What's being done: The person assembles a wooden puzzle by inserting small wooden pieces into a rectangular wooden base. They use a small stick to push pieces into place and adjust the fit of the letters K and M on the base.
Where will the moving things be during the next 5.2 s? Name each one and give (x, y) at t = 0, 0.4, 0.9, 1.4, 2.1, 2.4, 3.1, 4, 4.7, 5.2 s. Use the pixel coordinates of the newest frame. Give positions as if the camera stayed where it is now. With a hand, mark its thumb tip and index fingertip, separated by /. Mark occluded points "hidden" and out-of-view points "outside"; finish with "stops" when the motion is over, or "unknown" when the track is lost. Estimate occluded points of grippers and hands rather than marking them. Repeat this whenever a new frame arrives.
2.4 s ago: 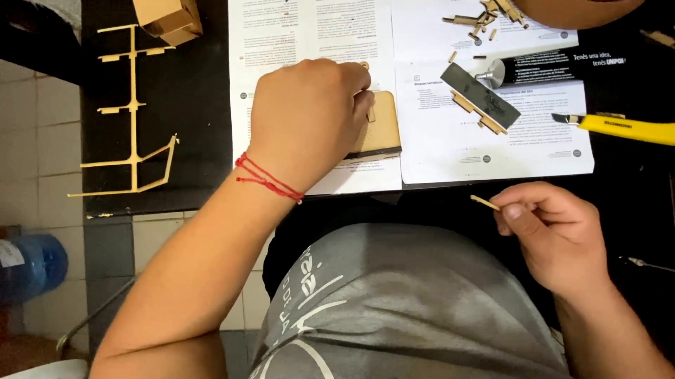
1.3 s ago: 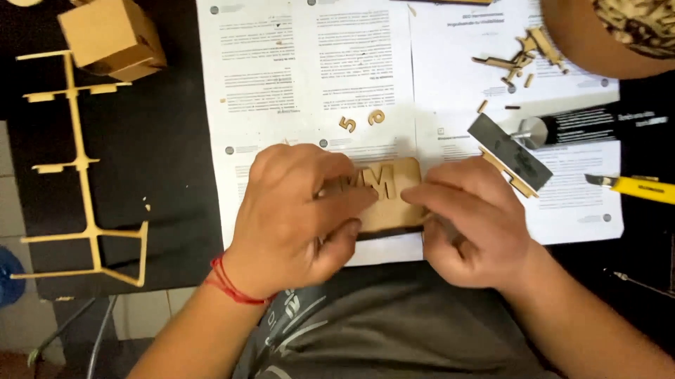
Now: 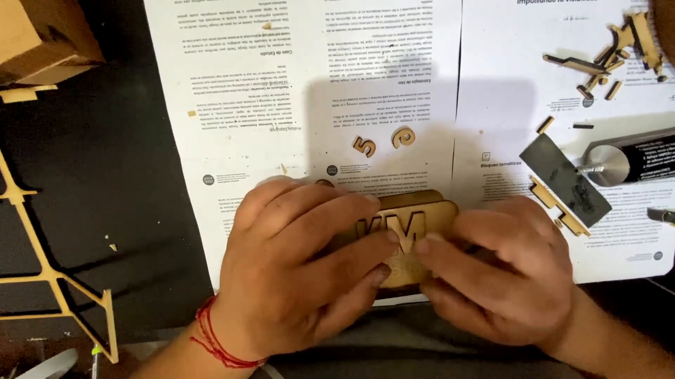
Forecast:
wooden holder with KM letters: (399, 242) (399, 241) (400, 240) (401, 241) (407, 244) (403, 255) (409, 257) (413, 308) (402, 260) (416, 293)
small thin wooden stick: hidden hidden hidden (436, 261) hidden hidden hidden (617, 246) stops
left hand: (381, 263)/(393, 246) (384, 271)/(393, 249) (381, 270)/(394, 244) (382, 268)/(393, 245) (375, 250)/(391, 223) (388, 254)/(406, 237) (364, 235)/(382, 240) outside/(392, 377) (383, 238)/(379, 205) (400, 287)/(418, 269)
right hand: (429, 280)/(425, 247) (428, 276)/(419, 242) (426, 268)/(419, 240) (430, 267)/(424, 233) (489, 264)/(471, 215) (608, 292)/(585, 265) (617, 238)/(603, 233) (462, 338)/(450, 329) (426, 303)/(465, 206) (447, 268)/(444, 229)

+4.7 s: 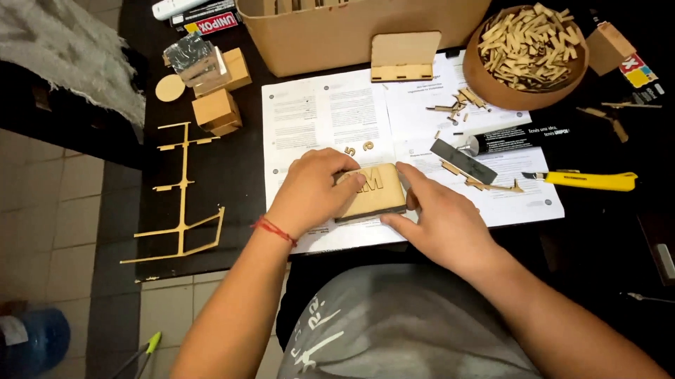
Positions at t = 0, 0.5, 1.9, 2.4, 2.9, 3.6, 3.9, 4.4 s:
left hand: (358, 179)/(359, 175) (364, 187)/(369, 174) (366, 187)/(365, 173) (368, 186)/(367, 176) (369, 185)/(367, 176) (375, 190)/(366, 176) stops
right hand: (389, 219)/(400, 165) (393, 190)/(386, 170) (389, 184)/(391, 182) (388, 185)/(395, 189) stops

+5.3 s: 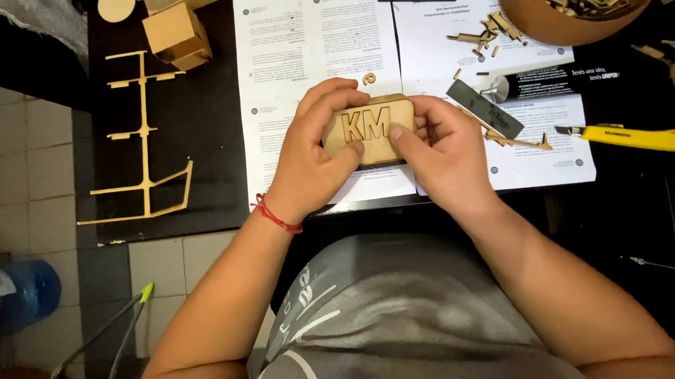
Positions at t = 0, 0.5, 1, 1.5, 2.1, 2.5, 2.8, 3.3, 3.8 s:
rectangular wooden block: hidden hidden hidden (359, 127) (363, 112) (367, 116) (370, 119) (386, 120) (382, 120)
left hand: (355, 149)/(366, 98) (363, 130)/(359, 95) (362, 142)/(364, 124) (323, 152)/(315, 142) (321, 135)/(336, 118) (327, 147)/(338, 123) (340, 144)/(347, 117) (376, 145)/(384, 125) (381, 142)/(381, 129)
right hand: (394, 128)/(391, 107) (398, 125)/(393, 110) (395, 138)/(389, 128) (402, 139)/(395, 120) (402, 144)/(394, 115) (399, 139)/(400, 111) (398, 142)/(397, 117) (389, 146)/(397, 127) (393, 144)/(399, 135)

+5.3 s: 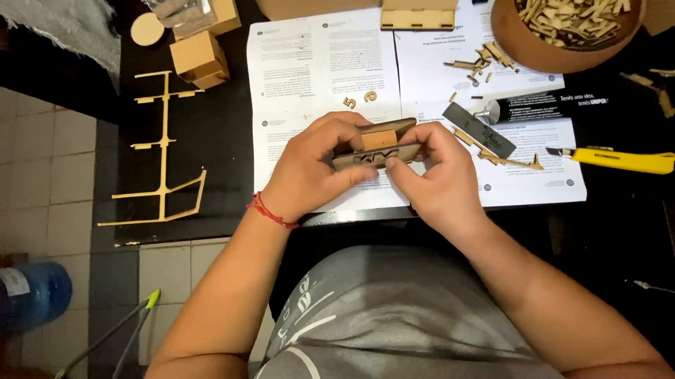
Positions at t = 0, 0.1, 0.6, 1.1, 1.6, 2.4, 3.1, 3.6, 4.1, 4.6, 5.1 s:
wooden holder with KM letters: (377, 148) (377, 146) (373, 148) (374, 147) (376, 151) (369, 153) (361, 143) (365, 145) (361, 154) (365, 149) (364, 146)
rectangular wooden block: (379, 139) (376, 141) (372, 136) (370, 136) (377, 140) (371, 144) (368, 129) (365, 128) (362, 110) (364, 129) (368, 117)
left hand: (377, 169)/(360, 148) (374, 169)/(359, 133) (338, 155)/(337, 136) (336, 154)/(344, 136) (350, 168)/(356, 140) (346, 163)/(353, 146) (330, 156)/(337, 132) (337, 161)/(343, 129) (328, 133)/(332, 91) (337, 150)/(348, 126) (331, 143)/(339, 119)
right hand: (394, 163)/(403, 147) (395, 163)/(404, 143) (413, 162)/(403, 134) (405, 166)/(398, 134) (413, 164)/(400, 136) (416, 167)/(393, 137) (407, 166)/(395, 129) (399, 169)/(405, 112) (405, 150)/(398, 100) (402, 153)/(386, 123) (414, 144)/(400, 112)

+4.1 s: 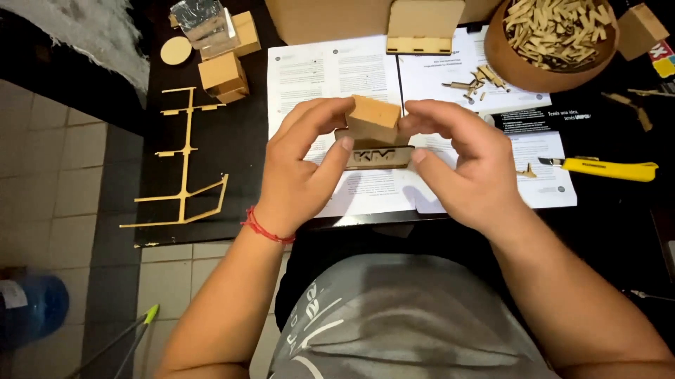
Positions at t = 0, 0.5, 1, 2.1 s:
rectangular wooden block: (374, 117) (374, 135) (377, 126) hidden
left hand: (344, 137)/(348, 100) (349, 154)/(360, 132) (343, 148)/(351, 127) (368, 225)/(368, 238)
right hand: (412, 152)/(406, 108) (408, 157)/(394, 130) (418, 151)/(406, 122) (396, 272)/(377, 226)

